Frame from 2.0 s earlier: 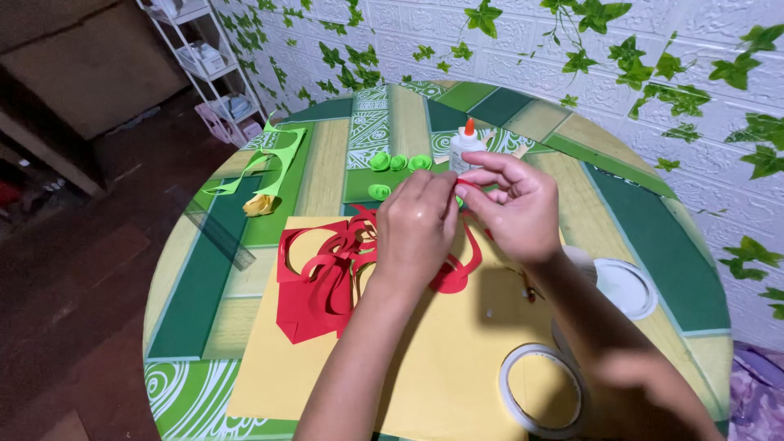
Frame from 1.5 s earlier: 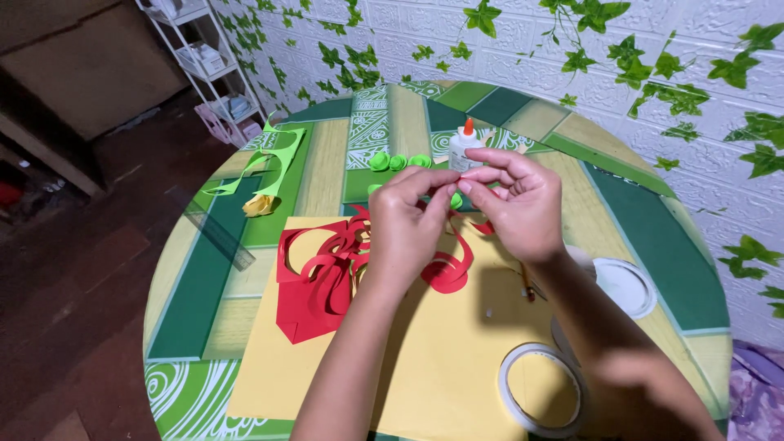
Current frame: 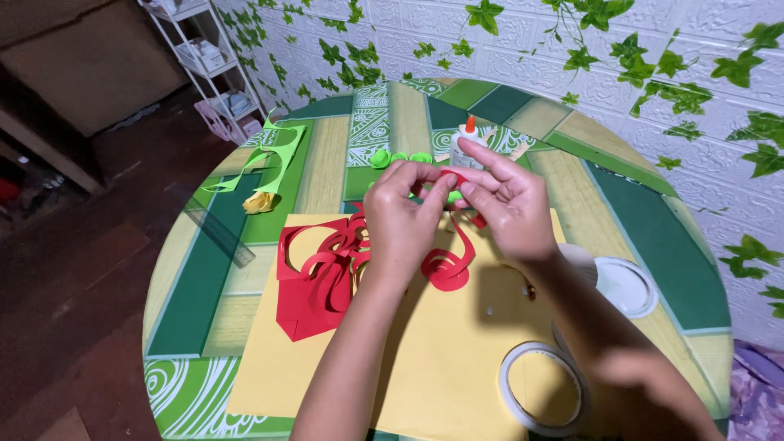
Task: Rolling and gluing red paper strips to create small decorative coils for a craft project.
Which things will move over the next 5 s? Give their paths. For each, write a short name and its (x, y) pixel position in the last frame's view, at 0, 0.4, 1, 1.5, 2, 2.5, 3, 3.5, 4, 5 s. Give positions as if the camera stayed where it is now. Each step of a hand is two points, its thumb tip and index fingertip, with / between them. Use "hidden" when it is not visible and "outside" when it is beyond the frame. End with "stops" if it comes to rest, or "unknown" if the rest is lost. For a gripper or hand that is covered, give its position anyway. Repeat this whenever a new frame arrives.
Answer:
red paper spiral strip: (466, 251) (454, 247) (459, 249) (474, 251) (483, 250) (485, 250) (476, 248) (463, 245) (466, 241) (472, 241)
left hand: (451, 177)/(440, 179) (453, 174)/(447, 176) (448, 180)/(444, 179) (464, 191)/(462, 184) (455, 188)/(453, 184) (454, 189)/(458, 186) (453, 186)/(455, 175) (457, 185)/(457, 177) (460, 184)/(458, 175) (464, 194)/(446, 174)

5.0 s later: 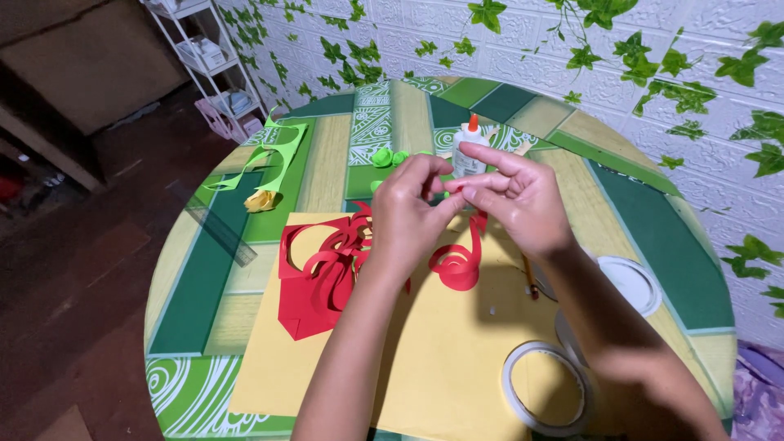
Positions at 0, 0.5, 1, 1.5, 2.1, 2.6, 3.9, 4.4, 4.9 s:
red paper spiral strip: (475, 240) (480, 243) (489, 242) (494, 248) (503, 241) (507, 245) (505, 243) (502, 239) (505, 249)
left hand: (467, 193)/(450, 172) (480, 209)/(477, 173) (471, 195)/(466, 179) (461, 184)/(459, 186) (475, 193)/(475, 174) (469, 193)/(469, 181) (472, 187)/(468, 164) (476, 189)/(468, 175) (471, 180)/(464, 184)
right hand: (462, 197)/(460, 146) (472, 187)/(476, 138) (471, 190)/(479, 137) (465, 195)/(477, 132) (472, 189)/(480, 132) (470, 192)/(482, 130) (472, 187)/(478, 128) (491, 185)/(475, 132) (476, 183)/(477, 135)

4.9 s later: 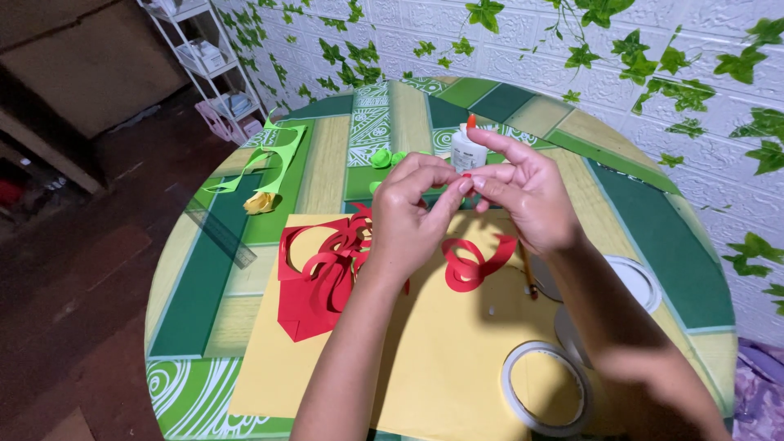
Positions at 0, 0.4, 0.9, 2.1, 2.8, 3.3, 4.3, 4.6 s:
red paper spiral strip: (502, 249) (477, 228) (480, 226) (477, 228) (470, 233) (490, 239) (482, 235) (483, 238)
left hand: (467, 180)/(460, 185) (453, 184)/(459, 180) (455, 182)/(453, 178) (464, 183)/(450, 187) (459, 190)/(457, 190) (462, 196)/(463, 190) (465, 195)/(455, 190) (464, 189)/(449, 182)
right hand: (473, 183)/(474, 135) (467, 182)/(470, 149) (466, 177)/(464, 167) (470, 186)/(461, 172) (460, 201)/(464, 178) (459, 208)/(465, 183) (460, 214)/(462, 182) (453, 210)/(458, 179)

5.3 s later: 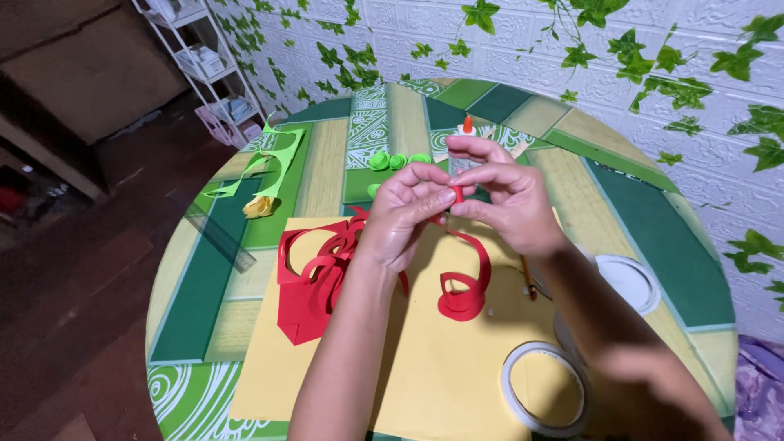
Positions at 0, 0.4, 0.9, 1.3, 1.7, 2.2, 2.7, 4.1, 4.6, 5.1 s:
red paper spiral strip: (479, 249) (468, 241) (472, 252) (468, 252) (466, 252) (457, 249) (468, 254) (471, 242) (478, 248) (463, 244)

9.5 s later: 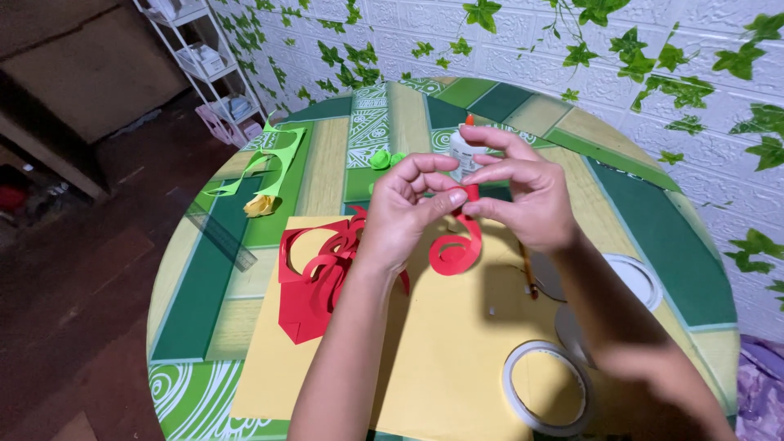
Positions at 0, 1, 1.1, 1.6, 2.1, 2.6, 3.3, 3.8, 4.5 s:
red paper spiral strip: (473, 233) (455, 226) (461, 228) (435, 196) (441, 228) (438, 230) (457, 202) (455, 221) (469, 232)
right hand: (460, 210)/(463, 182) (453, 201)/(458, 176) (452, 208)/(455, 179) (452, 193)/(452, 181) (449, 209)/(452, 178) (445, 211)/(448, 183) (448, 207)/(453, 180) (449, 196)/(450, 183) (448, 202)/(455, 177)

